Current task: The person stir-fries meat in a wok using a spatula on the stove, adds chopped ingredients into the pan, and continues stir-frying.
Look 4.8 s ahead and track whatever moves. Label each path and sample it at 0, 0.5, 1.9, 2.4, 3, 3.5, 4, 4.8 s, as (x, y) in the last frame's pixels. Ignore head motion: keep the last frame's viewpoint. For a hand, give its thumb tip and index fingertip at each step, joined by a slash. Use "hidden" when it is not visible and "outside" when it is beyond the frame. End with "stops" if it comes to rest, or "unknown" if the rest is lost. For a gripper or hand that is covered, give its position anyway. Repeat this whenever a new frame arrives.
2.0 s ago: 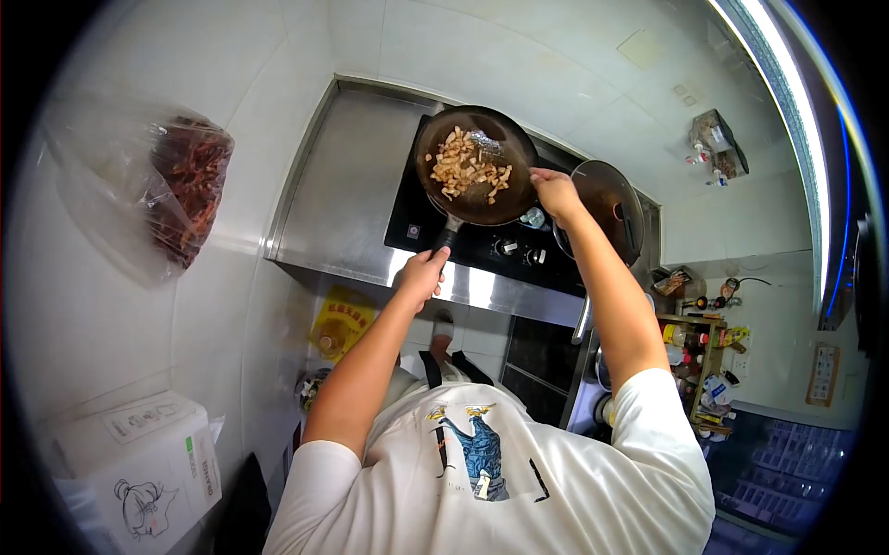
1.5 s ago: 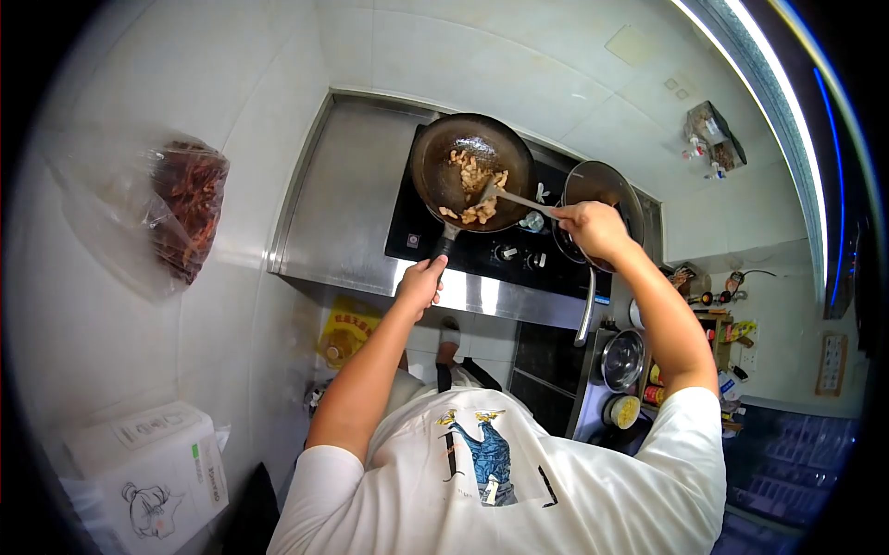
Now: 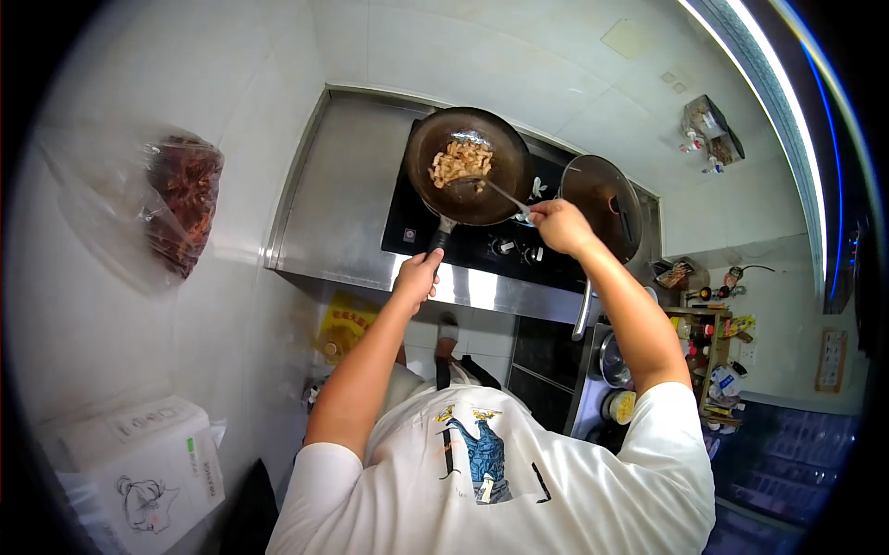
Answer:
metal spatula: (500, 191) (507, 184) (489, 172) (501, 208) (493, 201) (498, 201) (493, 207) (478, 199)
right hand: (532, 215)/(534, 213) (540, 213)/(540, 203) (505, 202)/(506, 199) (530, 241)/(531, 234) (521, 241)/(516, 241) (528, 228)/(529, 218) (522, 233)/(521, 227) (498, 223)/(500, 221)

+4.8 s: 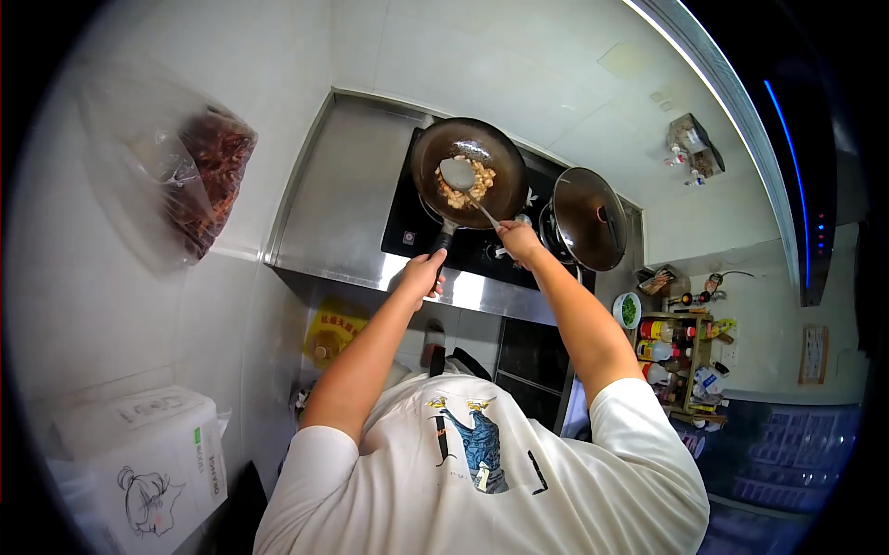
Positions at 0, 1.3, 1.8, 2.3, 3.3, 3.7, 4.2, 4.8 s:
metal spatula: (478, 204) (491, 224) stops
left hand: (444, 250)/(445, 263) (369, 446)/(375, 449) (377, 462)/(379, 469) (391, 468)/(389, 473) (395, 468)/(393, 474) (380, 467)/(381, 470) (336, 446)/(332, 444) (377, 452)/(378, 453)
right hand: (498, 227)/(497, 225) (513, 289)/(511, 293) (498, 258)/(511, 253) (496, 246)/(511, 244) (498, 248)/(515, 242) (466, 400)/(466, 402) (505, 448)/(505, 460) (509, 471)/(506, 473)

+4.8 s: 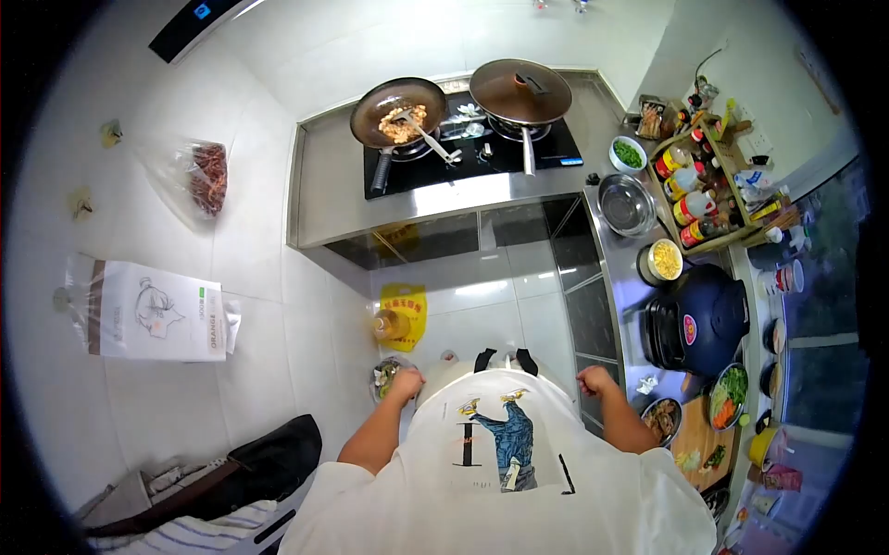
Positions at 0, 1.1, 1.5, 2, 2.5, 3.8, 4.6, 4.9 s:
left hand: (418, 378)/(422, 381) (447, 321)/(445, 327) (462, 316)/(457, 321) (466, 334)/(459, 339) (470, 341)/(464, 346) (465, 338)/(462, 343) (378, 332)/(379, 335) (376, 359)/(379, 362)
right hand: (575, 375)/(573, 377) (566, 412)/(566, 417) (572, 428)/(567, 434) (584, 424)/(576, 433) (579, 434)/(577, 436) (585, 451)/(583, 451) (525, 300)/(530, 310) (493, 245)/(491, 247)

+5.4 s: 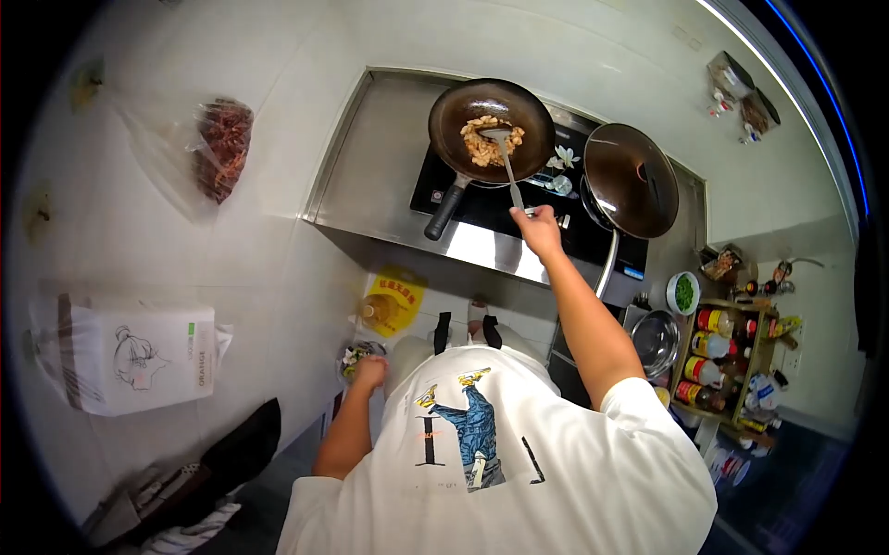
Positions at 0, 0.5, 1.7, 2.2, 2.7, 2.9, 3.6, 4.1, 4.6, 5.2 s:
right hand: (515, 209)/(538, 211) (548, 199)/(542, 205) (558, 193)/(550, 202) (546, 200)/(544, 206) (546, 192)/(545, 203) (547, 197)/(542, 206) (549, 192)/(546, 201) (552, 198)/(542, 209) (548, 191)/(538, 202) (536, 181)/(535, 192)

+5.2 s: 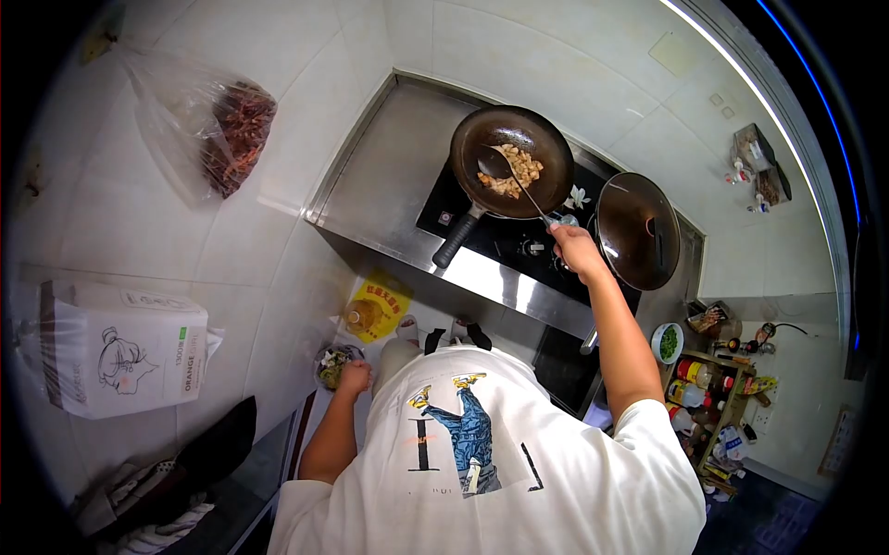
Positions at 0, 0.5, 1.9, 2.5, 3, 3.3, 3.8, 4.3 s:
metal spatula: (524, 190) (521, 193) (518, 199) (518, 205) (518, 207) (517, 207) (516, 205) (508, 210)
browned meat pieces: (513, 171) (510, 171) (500, 165) stops
right hand: (552, 225)/(548, 234) (549, 227)/(543, 240) (546, 228)/(547, 242) (540, 239)/(537, 250) (530, 246)/(531, 255) (532, 243)/(533, 254) (536, 236)/(536, 252) (527, 241)/(529, 255)

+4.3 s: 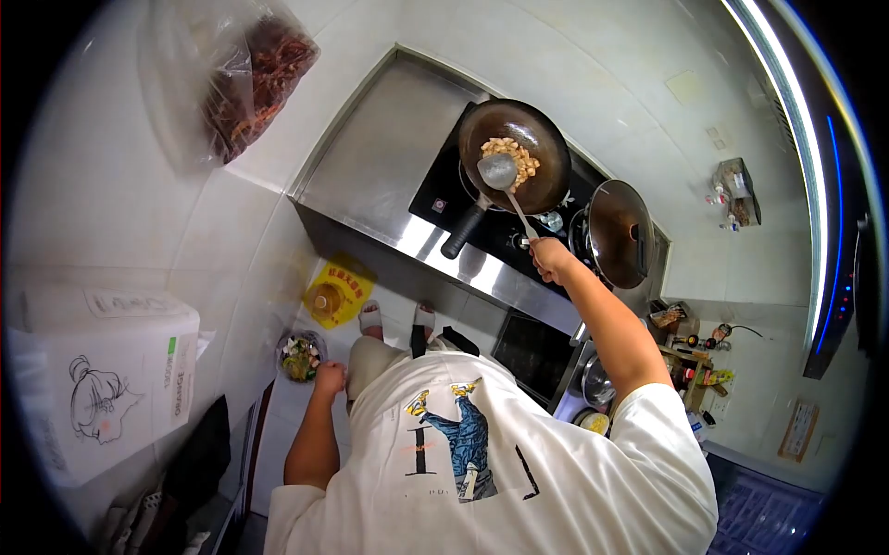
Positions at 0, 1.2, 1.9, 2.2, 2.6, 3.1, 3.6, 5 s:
metal spatula: (515, 205) (559, 215) (551, 226) (536, 185) (534, 158) (531, 208) (543, 183) (545, 199)
left hand: (343, 365)/(345, 367) (469, 223)/(464, 234) (479, 228)/(471, 242) stops
right hand: (530, 238)/(533, 251) (581, 261)/(582, 249) (578, 269)/(576, 260) (553, 215)/(550, 210) (545, 179)/(542, 177) (560, 241)/(555, 234) (555, 208)/(555, 203) (568, 230)/(566, 223)

